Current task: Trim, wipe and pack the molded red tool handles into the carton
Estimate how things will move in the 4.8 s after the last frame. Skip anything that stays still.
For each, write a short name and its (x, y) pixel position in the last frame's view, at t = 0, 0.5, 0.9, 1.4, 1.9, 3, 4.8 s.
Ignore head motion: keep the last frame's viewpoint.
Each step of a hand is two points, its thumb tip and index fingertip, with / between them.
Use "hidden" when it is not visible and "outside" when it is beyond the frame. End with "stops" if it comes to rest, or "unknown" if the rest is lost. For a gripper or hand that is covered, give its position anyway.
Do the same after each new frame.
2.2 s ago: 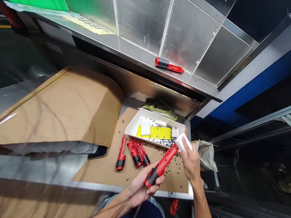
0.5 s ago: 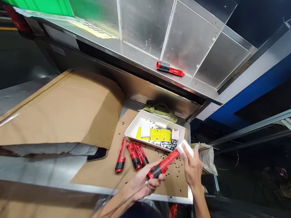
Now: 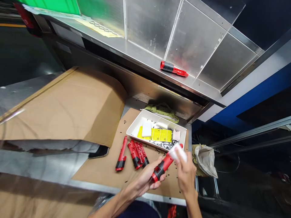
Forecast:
white wiping sponge: (177, 153) (170, 159) (186, 147) (180, 153) (171, 160) (178, 151) (185, 157)
red and black tool handle: (165, 163) (166, 164) (166, 165) (166, 165) hidden (163, 162) (110, 158)
red and black tool handle: (135, 154) (135, 154) (135, 154) (135, 154) (135, 154) (135, 154) (162, 160)
left hand: (164, 155)/(166, 169) (158, 152)/(170, 163) (162, 155)/(167, 161) (168, 175)/(167, 164) unknown
right hand: (175, 164)/(173, 152) (173, 163)/(172, 151) (182, 156)/(183, 147) (178, 161)/(177, 151) (172, 165)/(170, 155) (178, 158)/(175, 150) (183, 161)/(188, 149)

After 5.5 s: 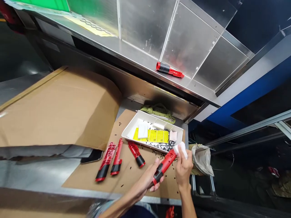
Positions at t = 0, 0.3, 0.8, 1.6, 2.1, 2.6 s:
white wiping sponge: (181, 150) (177, 153) (183, 147) (182, 150) (173, 159) (179, 155)
left hand: (159, 156)/(166, 162) (157, 154)/(165, 160) (157, 154)/(165, 161) (165, 164)/(168, 159) (164, 165)/(167, 160) (163, 165)/(167, 159)
right hand: (174, 162)/(172, 152) (174, 163)/(171, 152) (178, 157)/(176, 149) (180, 158)/(176, 152) (177, 160)/(173, 153) (182, 155)/(180, 148)

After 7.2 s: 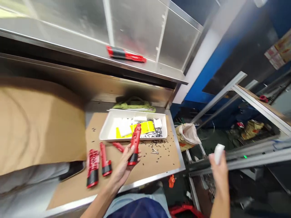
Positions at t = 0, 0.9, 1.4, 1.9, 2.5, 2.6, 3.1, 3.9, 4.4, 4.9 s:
white wiping sponge: hidden (138, 121) (134, 128) (139, 132) (136, 136) (145, 124) (142, 125) (132, 137) (150, 114) (155, 118)
red and black tool handle: (135, 144) (130, 140) (129, 141) (132, 144) (134, 140) (134, 141) (135, 139) (135, 138) (138, 138) (141, 137)
left hand: (136, 147)/(136, 144) (124, 137)/(131, 141) (123, 136)/(132, 139) (127, 141)/(133, 144) (134, 142)/(131, 147) (133, 142)/(131, 147) (134, 141)/(134, 145) (132, 139)/(134, 145) (131, 136)/(141, 135) (139, 143)/(142, 135)

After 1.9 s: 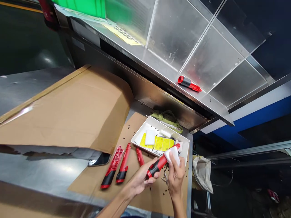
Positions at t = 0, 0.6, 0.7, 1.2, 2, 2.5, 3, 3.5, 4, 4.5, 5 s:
white wiping sponge: (172, 155) (170, 160) (182, 150) (180, 151) (169, 161) (190, 143) (193, 148) (178, 160) (176, 166) (189, 147) (195, 153)
red and black tool handle: (161, 163) (166, 161) (165, 162) (166, 160) (167, 159) (171, 163) (174, 164) (170, 164) (170, 163) (172, 162) (174, 160)
left hand: (157, 157)/(162, 164) (163, 162)/(161, 169) (163, 162)/(162, 169) (163, 161)/(164, 168) (163, 159)/(165, 169) (169, 160)/(171, 157) (172, 172)/(174, 160) (170, 170)/(173, 160) (171, 167)/(171, 161) (169, 169)/(173, 159) (170, 168)/(173, 157)
right hand: (179, 153)/(176, 145) (174, 164)/(169, 155) (177, 163)/(172, 154) (174, 165)/(172, 154) (174, 164)/(170, 155) (188, 152)/(186, 145) (191, 157)/(188, 150) (183, 164)/(178, 156) (181, 169)/(176, 160) (186, 157)/(184, 150) (191, 158)/(188, 151)

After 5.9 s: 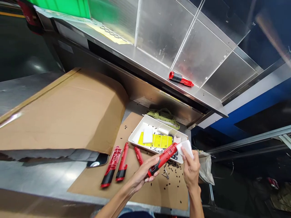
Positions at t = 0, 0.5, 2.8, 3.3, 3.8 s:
white wiping sponge: (185, 150) (192, 144) hidden hidden hidden
left hand: (160, 156)/(165, 155) (155, 155)/(155, 166) unknown
right hand: (184, 157)/(181, 149) (190, 149)/(190, 143) unknown

